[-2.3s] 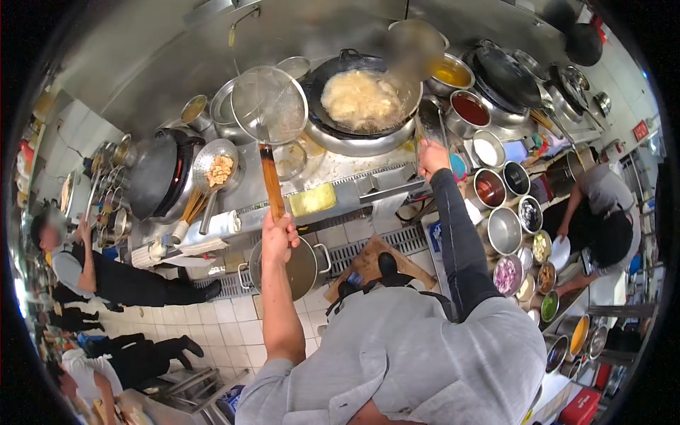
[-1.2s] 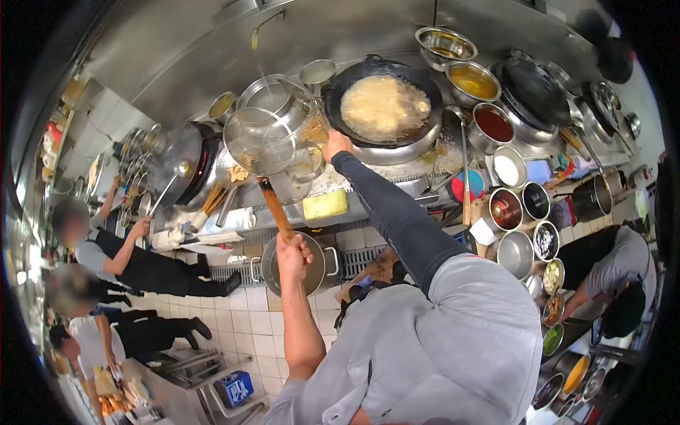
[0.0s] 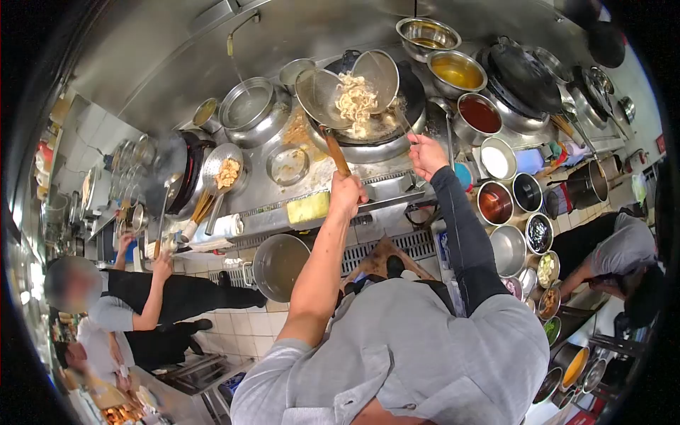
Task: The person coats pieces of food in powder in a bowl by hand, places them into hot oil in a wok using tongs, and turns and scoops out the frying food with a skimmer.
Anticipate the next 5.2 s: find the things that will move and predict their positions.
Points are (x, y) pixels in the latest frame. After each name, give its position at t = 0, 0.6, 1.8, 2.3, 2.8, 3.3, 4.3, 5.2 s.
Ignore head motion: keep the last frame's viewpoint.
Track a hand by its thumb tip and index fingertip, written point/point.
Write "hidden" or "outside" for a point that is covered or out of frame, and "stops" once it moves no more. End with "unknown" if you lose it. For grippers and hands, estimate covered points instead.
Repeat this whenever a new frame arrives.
large wire strainer with wooden handle: (323, 100) (324, 106) (320, 100) (318, 93) (319, 93) (321, 84) (292, 77) (285, 72)
fine mesh skimmer with metal handle: (375, 81) (355, 64) (364, 65) (337, 84) (342, 75) (370, 76) (367, 70) (364, 84)
left hand: (358, 177)/(354, 174) (353, 179)/(347, 176) (344, 181)/(338, 178) (338, 180)/(333, 177) (343, 174)/(337, 169) (329, 172)/(326, 166) (308, 180)/(302, 174) (303, 179)/(301, 171)
right hand: (416, 147)/(410, 137) (449, 148)/(442, 132) (445, 149)/(439, 134) (397, 157)/(394, 145) (399, 146)/(393, 134) (428, 150)/(423, 137) (403, 117)/(398, 113) (425, 170)/(419, 153)

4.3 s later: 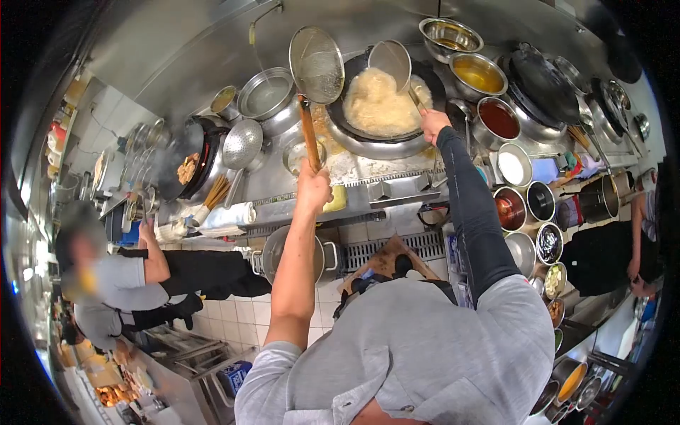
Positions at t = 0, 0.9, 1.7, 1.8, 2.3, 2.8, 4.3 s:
large wire strainer with wooden handle: (316, 68) (314, 59) (310, 60) (311, 61) (308, 63) (315, 64) (299, 144)
fine mesh skimmer with metal handle: (390, 67) (387, 80) (376, 94) (378, 92) (383, 90) (370, 101) (395, 101)
left hand: (326, 171)/(321, 166) (322, 170)/(320, 162) (323, 172)/(317, 166) (324, 172)/(316, 166) (320, 174)/(314, 167) (321, 177)/(318, 170) (322, 224)/(325, 222)
right hand: (423, 116)/(419, 111) (443, 170)/(438, 153) (398, 161)/(395, 148) (397, 156)/(394, 146) (401, 144)/(398, 139) (401, 162)/(399, 154) (426, 148)/(422, 138)

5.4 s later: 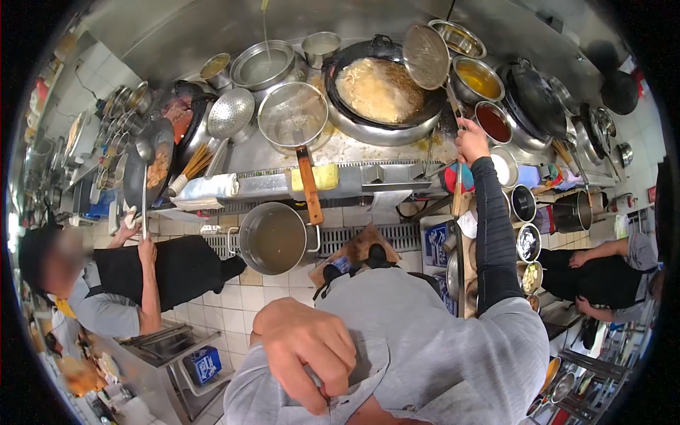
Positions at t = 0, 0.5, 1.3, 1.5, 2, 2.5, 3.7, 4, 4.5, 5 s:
fine mesh skimmer with metal handle: (426, 57) (434, 91) (335, 56) (325, 77) (371, 73) (387, 61) (390, 66) (397, 58) (302, 102) (297, 115)
white cloth towel: (388, 203) (388, 203) (388, 203) (388, 203) (388, 203) (388, 203) (379, 224) (379, 221) (382, 207) (390, 208)
left hand: (314, 403)/(322, 403) (309, 400)/(315, 399) (302, 412)/(301, 403) outside/(294, 418) (296, 392)/(298, 385) (386, 243)/(388, 238) (372, 255)/(363, 251) (373, 251)/(366, 251) (365, 251)/(357, 255) (365, 259)/(367, 258)
right hand: (461, 133)/(457, 121) (460, 156)/(457, 147) (343, 107)/(339, 96) (325, 106)/(324, 99) (423, 149)/(419, 136) (429, 125)/(426, 113) (441, 133)/(436, 121) (461, 154)/(458, 141) (354, 175)/(349, 162) (356, 195)/(357, 196)

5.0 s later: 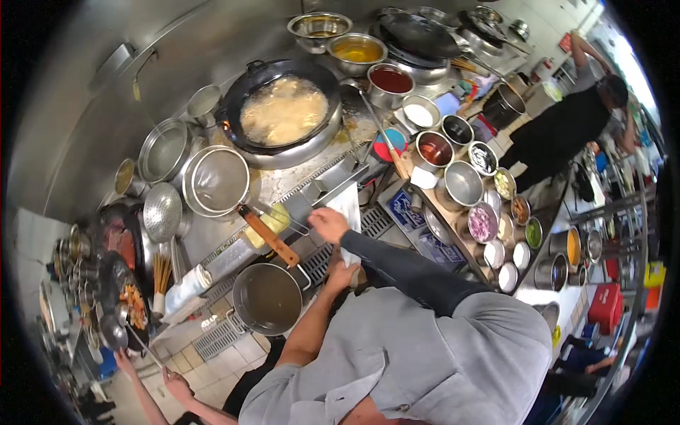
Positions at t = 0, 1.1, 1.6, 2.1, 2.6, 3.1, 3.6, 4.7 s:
white cloth towel: (346, 208) (365, 228) (375, 218) (375, 213) (360, 214) (360, 222) (345, 219) (347, 203)
left hand: (355, 265)/(356, 264) (361, 248)/(364, 250) (379, 231)/(383, 235) (394, 226)/(399, 227) (353, 233)/(357, 230) (373, 247)/(375, 245) (355, 243)/(357, 245) (299, 274)/(309, 264)
right hand: (312, 218)/(313, 219) (374, 228)/(370, 232) (352, 238)/(349, 239) (357, 222)/(352, 221) (376, 237)/(368, 238) (376, 243)/(373, 248) (355, 234)/(354, 240) (297, 203)/(293, 217)

